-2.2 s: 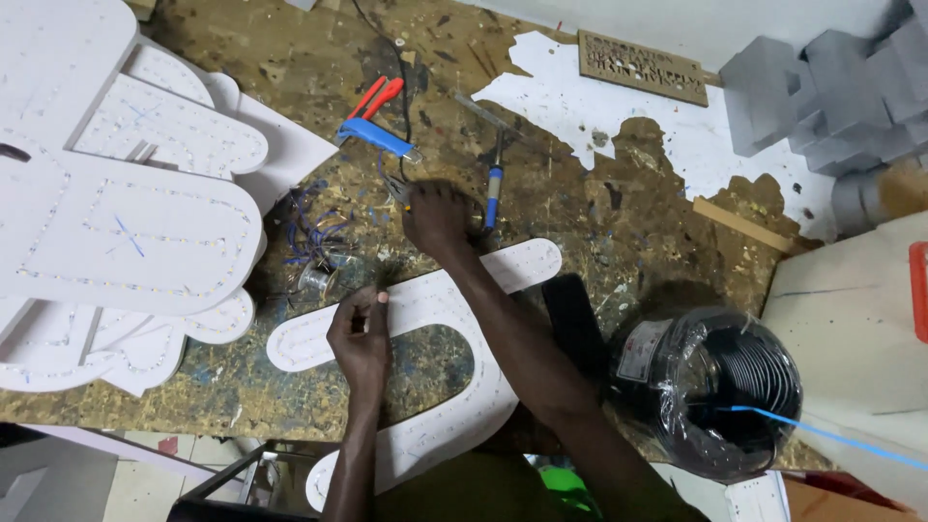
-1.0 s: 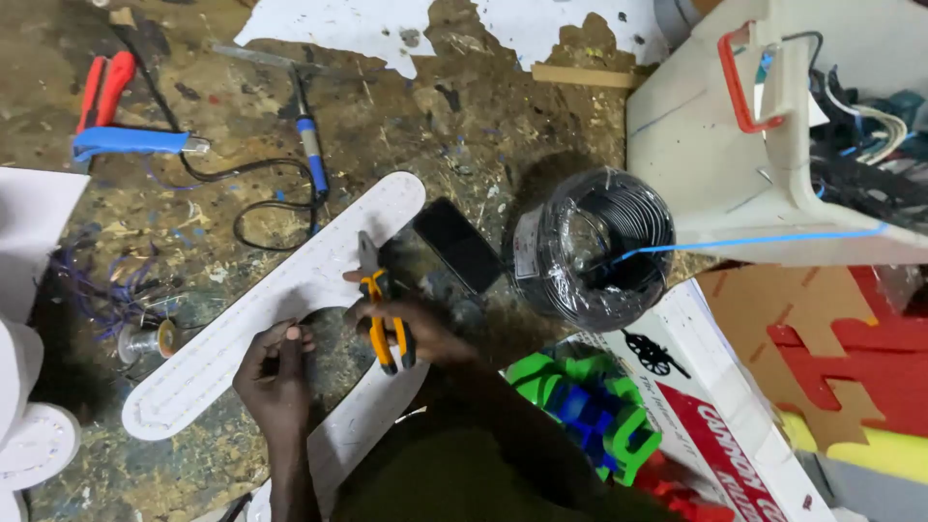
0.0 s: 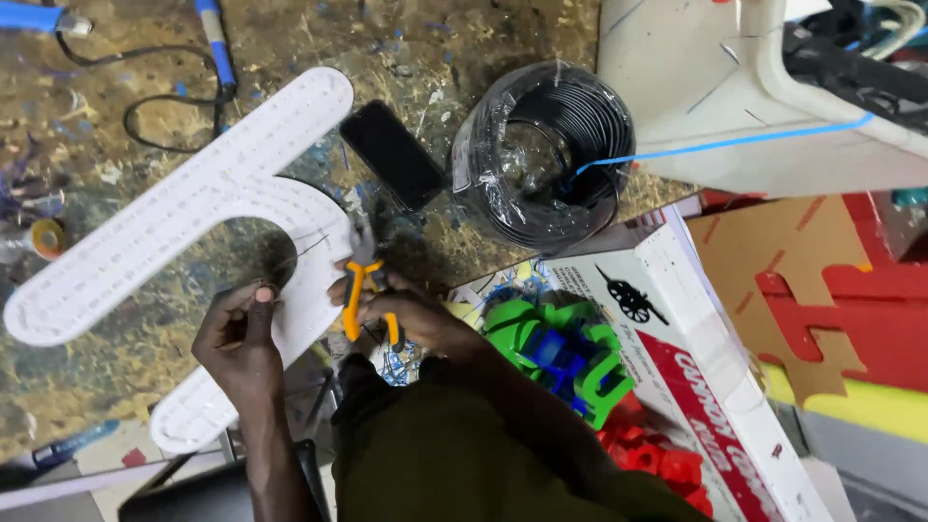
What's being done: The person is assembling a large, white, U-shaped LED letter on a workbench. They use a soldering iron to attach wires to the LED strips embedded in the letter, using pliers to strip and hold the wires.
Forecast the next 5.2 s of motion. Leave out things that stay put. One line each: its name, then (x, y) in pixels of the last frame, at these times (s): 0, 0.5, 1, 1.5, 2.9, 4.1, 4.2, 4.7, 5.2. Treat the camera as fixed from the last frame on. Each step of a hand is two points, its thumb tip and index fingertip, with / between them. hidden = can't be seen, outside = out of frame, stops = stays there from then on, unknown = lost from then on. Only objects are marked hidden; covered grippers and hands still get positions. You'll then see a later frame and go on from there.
orange-handled pliers: (364, 278) (464, 253) (456, 285) (396, 302) (327, 368) (265, 358) (289, 348) (324, 316) (365, 259)
short thin black wire: (297, 258) (331, 307) (358, 306) (351, 307) (275, 339) (243, 331) (253, 323) (296, 291) (325, 273)
left hand: (268, 286)/(258, 281) (320, 344)/(314, 343) (356, 328)/(349, 324) (342, 328)/(336, 325) (288, 421)/(310, 420) (169, 365)/(210, 356) (148, 353)/(180, 349) (180, 314)/(203, 309) (258, 288)/(282, 290)
right hand: (356, 310)/(339, 277) (452, 262)/(442, 251) (436, 295)/(421, 285) (375, 316)/(364, 298) (304, 373)/(307, 319) (255, 363)/(259, 358) (266, 341)/(277, 335) (302, 306)/(309, 291) (333, 266)/(343, 250)

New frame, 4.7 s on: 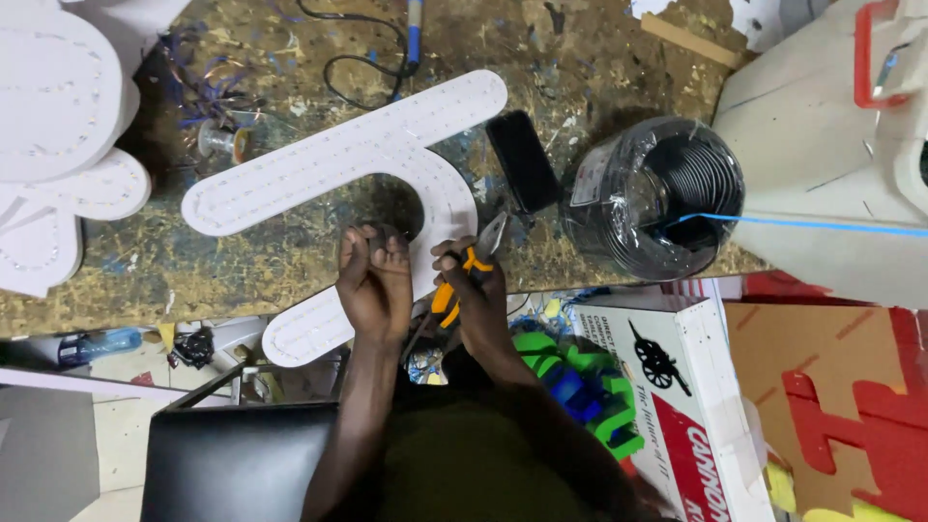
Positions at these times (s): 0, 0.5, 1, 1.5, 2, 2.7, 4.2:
orange-handled pliers: (467, 271) (497, 237) (509, 219) (479, 171) (504, 193) (493, 188) (493, 188)
blue soldering iron: (415, 17) (415, 17) (415, 17) (415, 17) (415, 17) outside (484, 139)
small spool of solder wire: (223, 142) (223, 142) (223, 142) (223, 142) (223, 142) (222, 134) (289, 236)
short thin black wire: (431, 246) (446, 242) (444, 232) (381, 170) (387, 189) stops
left hand: (346, 234)/(363, 236) (414, 232)/(429, 241) (367, 212)/(336, 199) (398, 183)/(403, 184) (368, 123)/(370, 125) (268, 128)/(236, 113) (378, 215)/(373, 199)
right hand: (446, 259)/(451, 248) (472, 234)/(483, 223) (488, 218)/(494, 208) (456, 173)/(466, 152) (439, 142)/(433, 116) outside/(452, 0) (521, 131)/(506, 159)

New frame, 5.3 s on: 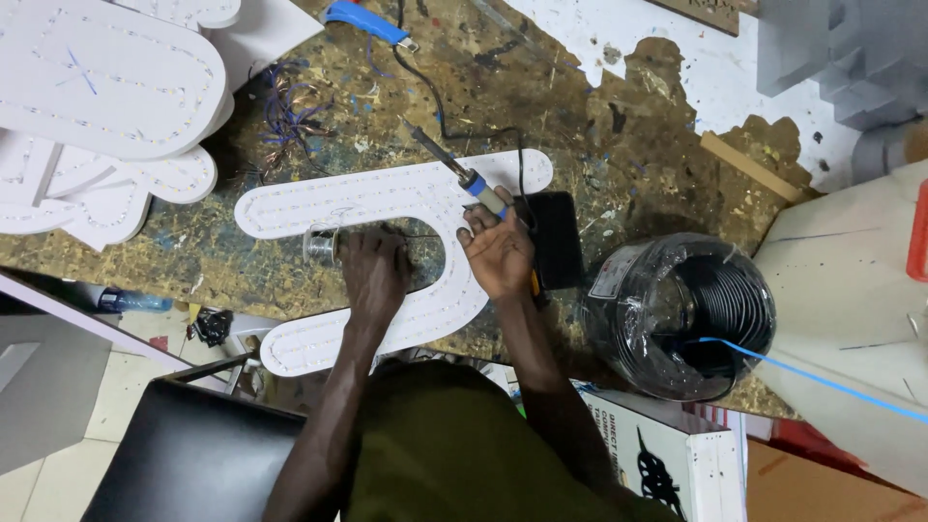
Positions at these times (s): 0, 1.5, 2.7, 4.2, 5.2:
orange-handled pliers: (534, 280) (534, 280) (534, 280) (551, 233) (541, 201)
blue soldering iron: (484, 193) (462, 193) (560, 210) (603, 214) (605, 217)
left hand: (406, 251)/(399, 248) (426, 231)/(427, 229) (443, 244)/(439, 252) (558, 228)/(556, 205) (465, 255)/(463, 256)
right hand: (514, 211)/(498, 189) (448, 220)/(454, 200) (575, 203)/(564, 202) (624, 219)/(604, 206) (631, 219)/(608, 207)

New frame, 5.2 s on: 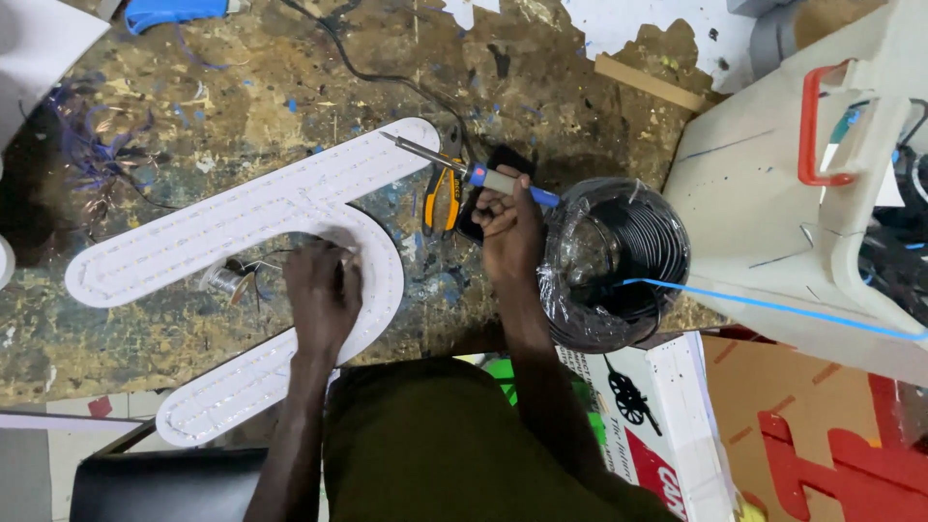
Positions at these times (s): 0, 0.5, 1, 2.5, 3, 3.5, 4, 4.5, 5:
blue soldering iron: (497, 181) (514, 174) (518, 174) (476, 194) (460, 211) (443, 212) (442, 207) (465, 198) (460, 208)
left hand: (357, 261)/(357, 261) (443, 233)/(431, 226) (461, 242)/(450, 231) (317, 258)/(323, 258) (322, 246)/(327, 242) (334, 245)/(328, 240) (322, 240)/(315, 246) (306, 236)/(301, 240) (313, 239)/(309, 244)
right hand: (525, 178)/(501, 168) (545, 179)/(519, 164) (551, 179)/(526, 161) (504, 193)/(484, 182) (475, 197)/(464, 204) (459, 195)/(450, 214) (458, 190)/(447, 204) (483, 182)/(463, 192) (478, 189)/(460, 199)

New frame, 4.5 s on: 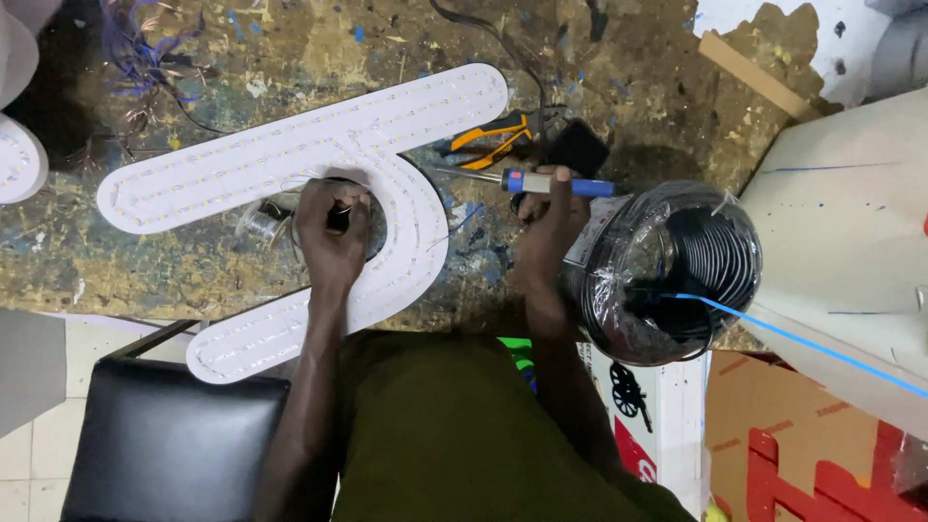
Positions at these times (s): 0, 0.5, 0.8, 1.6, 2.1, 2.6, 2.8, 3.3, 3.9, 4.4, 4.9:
blue soldering iron: (538, 183) (530, 193) (528, 193) (525, 196) (520, 199) (514, 199) stops
left hand: (361, 194)/(356, 199) (370, 200)/(364, 205) (364, 204)/(358, 211) (381, 204)/(382, 208) (376, 203)/(387, 198) (377, 201)/(388, 198) (378, 200)/(388, 200) (381, 202)/(389, 204) (382, 201)/(389, 202) (385, 200)/(391, 201) (387, 198)/(394, 197)
right hand: (563, 170)/(537, 175) (556, 177)/(531, 182) (554, 180)/(526, 186) (549, 183)/(523, 188) (545, 187)/(522, 191) (534, 189)/(514, 191) (535, 189)/(514, 190) (534, 191)/(515, 193) stops

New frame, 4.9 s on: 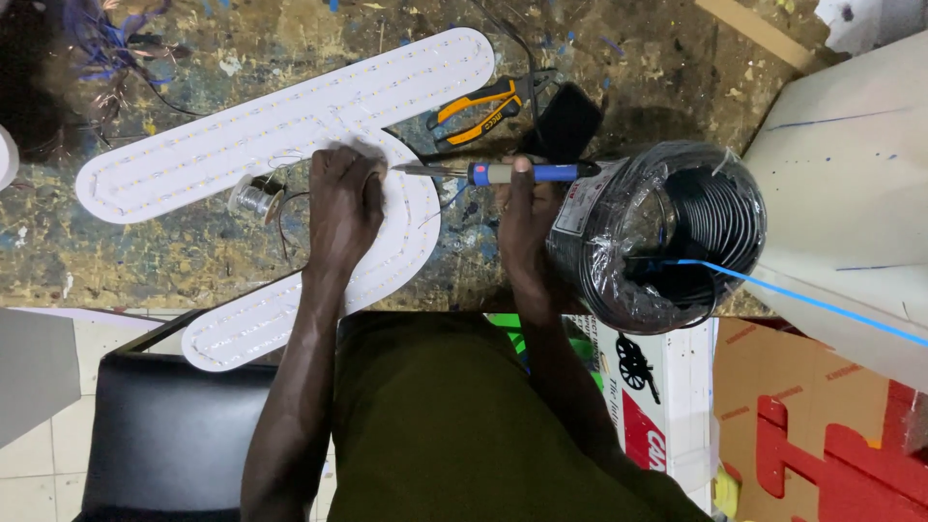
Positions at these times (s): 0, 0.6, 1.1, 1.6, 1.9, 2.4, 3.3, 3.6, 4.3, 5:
blue soldering iron: (503, 174) (506, 174) (504, 173) (504, 174) (504, 175) (526, 172) (496, 157) (469, 160) (478, 173) (493, 177)
left hand: (373, 176)/(381, 174) (371, 178)/(380, 168) (371, 176)/(383, 169) (370, 178)/(383, 170) (372, 177)/(386, 171) (352, 177)/(366, 163) (270, 179)/(282, 163) (285, 241)/(296, 231) (315, 225)/(327, 205) (340, 199)/(340, 188)
right hand: (525, 166)/(503, 167) (526, 162)/(506, 165) (526, 162)/(503, 166) (525, 164)/(502, 169) (526, 164)/(505, 166) (551, 159)/(525, 163) (520, 155)/(502, 147) (499, 164)/(482, 150) (504, 175)/(487, 160) (516, 175)/(500, 161)

